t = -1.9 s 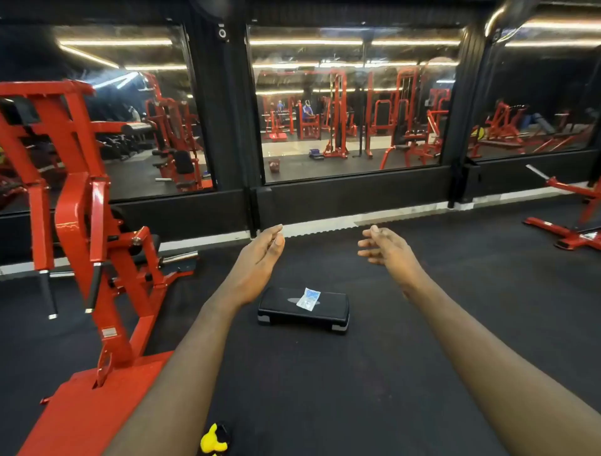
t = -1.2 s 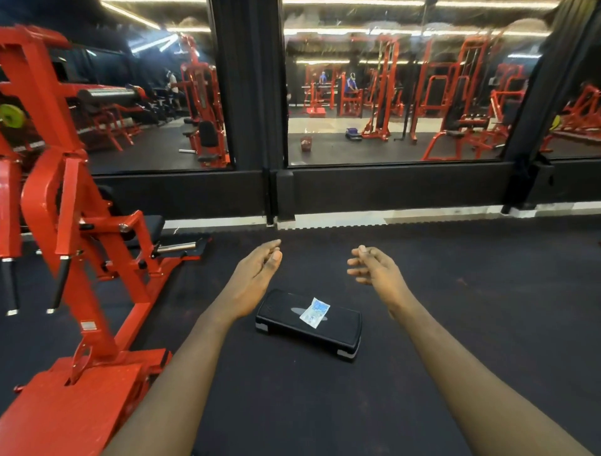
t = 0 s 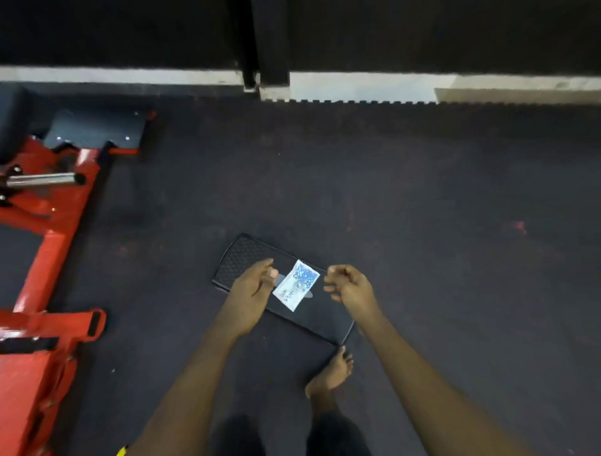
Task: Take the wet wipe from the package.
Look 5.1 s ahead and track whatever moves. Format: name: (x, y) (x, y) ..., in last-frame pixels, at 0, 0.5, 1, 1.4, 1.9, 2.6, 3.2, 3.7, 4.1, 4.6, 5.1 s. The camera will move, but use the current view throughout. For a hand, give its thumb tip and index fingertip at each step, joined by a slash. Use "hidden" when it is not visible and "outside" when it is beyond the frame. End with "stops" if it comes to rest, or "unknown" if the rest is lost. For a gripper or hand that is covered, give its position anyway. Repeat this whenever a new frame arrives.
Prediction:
white wet wipe: hidden hidden hidden hidden hidden (299, 284) (317, 283) (316, 290) (317, 283) (321, 245) (329, 172)
left hand: (274, 274)/(275, 263) (289, 275)/(289, 273) (296, 286)/(296, 279) (289, 289)/(290, 286) (284, 295)/(286, 292) (288, 292)/(289, 289) (297, 282)/(291, 279) (298, 296)/(302, 282) (297, 280)/(304, 268) (316, 238)/(326, 234) (322, 160)/(322, 154)
right hand: (330, 273)/(328, 274) (313, 281)/(314, 279) (309, 288)/(310, 280) (313, 286)/(308, 282) (298, 286)/(299, 285) (307, 283)/(306, 281) (327, 284)/(327, 283) (326, 291)/(326, 291) (326, 283)/(326, 284) (332, 245)/(335, 245) (337, 172)/(341, 167)

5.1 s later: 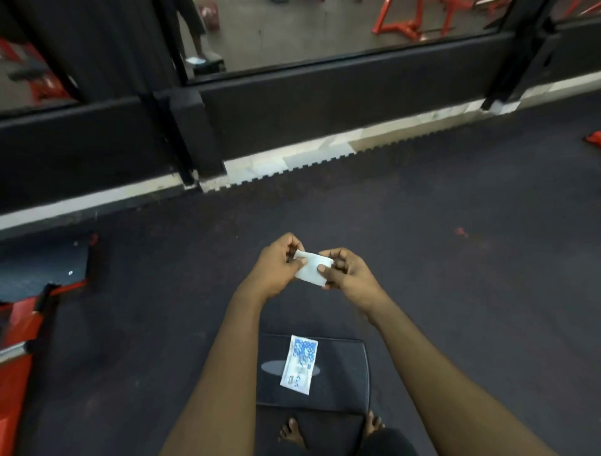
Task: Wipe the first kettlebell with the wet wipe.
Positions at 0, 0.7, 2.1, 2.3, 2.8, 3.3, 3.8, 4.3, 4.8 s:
white wet wipe: (313, 268) (296, 208) outside outside hidden hidden hidden hidden hidden
left hand: (303, 260)/(303, 255) (268, 203)/(280, 187) outside unknown
right hand: (320, 266)/(321, 260) (305, 202)/(294, 207) outside outside unknown

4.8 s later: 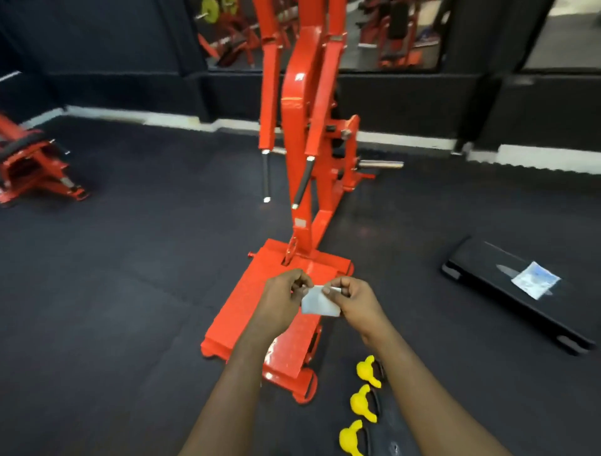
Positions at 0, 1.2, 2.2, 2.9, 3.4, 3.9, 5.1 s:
white wet wipe: (320, 302) (476, 310) (418, 399) (365, 372) (362, 442) outside (335, 433)
yellow kettlebell with black handle: (353, 439) (353, 439) (353, 439) (353, 439) (353, 439) (353, 439) (340, 416)
left hand: (299, 293)/(311, 291) (478, 298)/(482, 298) (423, 390)/(423, 391) (372, 361)/(374, 360) (376, 419)/(376, 418) (367, 434)/(373, 437) (348, 416)/(351, 427)
right hand: (324, 291)/(322, 293) (477, 319)/(482, 320) (422, 403)/(422, 403) (366, 378)/(366, 376) (362, 448)/(362, 446) outside (339, 438)/(344, 434)

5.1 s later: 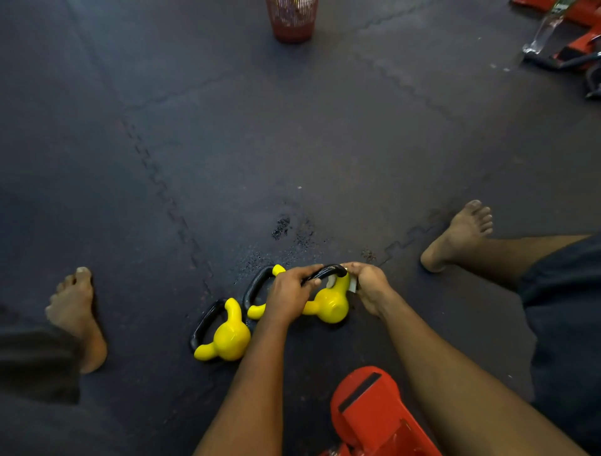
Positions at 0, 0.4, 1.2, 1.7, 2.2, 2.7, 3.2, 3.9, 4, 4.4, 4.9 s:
white wet wipe: (351, 281) (356, 286) (357, 287) (357, 282) (353, 287) (351, 290) (348, 288) (339, 286) (340, 287) (339, 287) (375, 285)
right hand: (349, 271)/(338, 270) (353, 277)/(346, 274) (354, 280)/(346, 276) (358, 288)/(356, 278) (356, 291)/(357, 279) (351, 296)/(353, 284) (345, 294)/(346, 281) (339, 309)/(335, 282) (340, 308)/(336, 282) (337, 309)/(335, 281) (381, 293)/(374, 286)

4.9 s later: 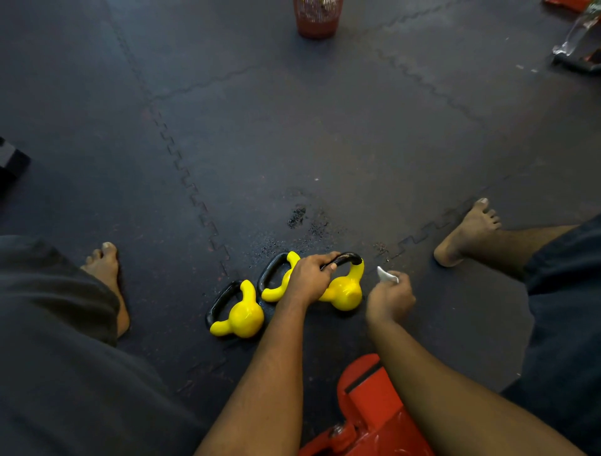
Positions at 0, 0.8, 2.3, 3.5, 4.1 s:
white wet wipe: (387, 275) (367, 263) (367, 266) (367, 275) (370, 270)
left hand: (333, 265)/(337, 253) (344, 268)/(352, 256) (341, 268)/(344, 262) (341, 267)/(345, 258) (344, 267)/(348, 259)
right hand: (393, 283)/(386, 276) (385, 249)/(362, 261) (361, 272)/(361, 258) (358, 280)/(361, 268) (366, 273)/(369, 263)

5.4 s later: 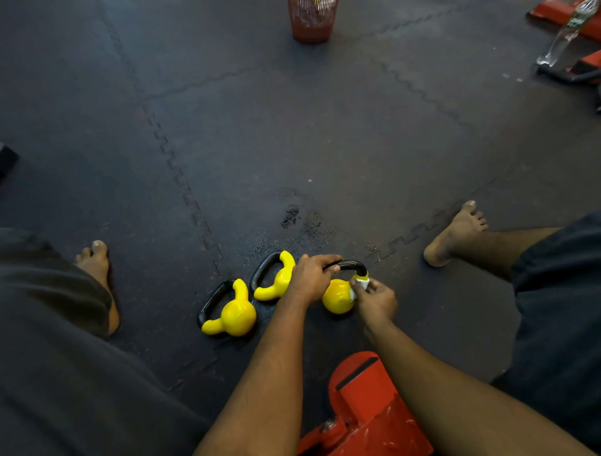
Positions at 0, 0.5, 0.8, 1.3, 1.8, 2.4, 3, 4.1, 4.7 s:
white wet wipe: (360, 284) (360, 276) (356, 280) (358, 276) (358, 275) (361, 275) (354, 265) (354, 267) (360, 274)
left hand: (337, 266)/(340, 257) (334, 268)/(336, 258) (329, 266)/(331, 257) (332, 268)/(332, 258) (328, 268)/(329, 258) (333, 267)/(336, 258) (334, 268)/(336, 259) (324, 278)/(327, 270) (322, 276)/(326, 268)
right hand: (352, 279)/(357, 281) (353, 272)/(361, 272) (343, 276)/(347, 271) (345, 273)/(359, 276) (341, 278)/(347, 272) (339, 272)/(350, 268) (357, 270)/(356, 254) (359, 272)/(353, 258) (353, 276)/(351, 266)

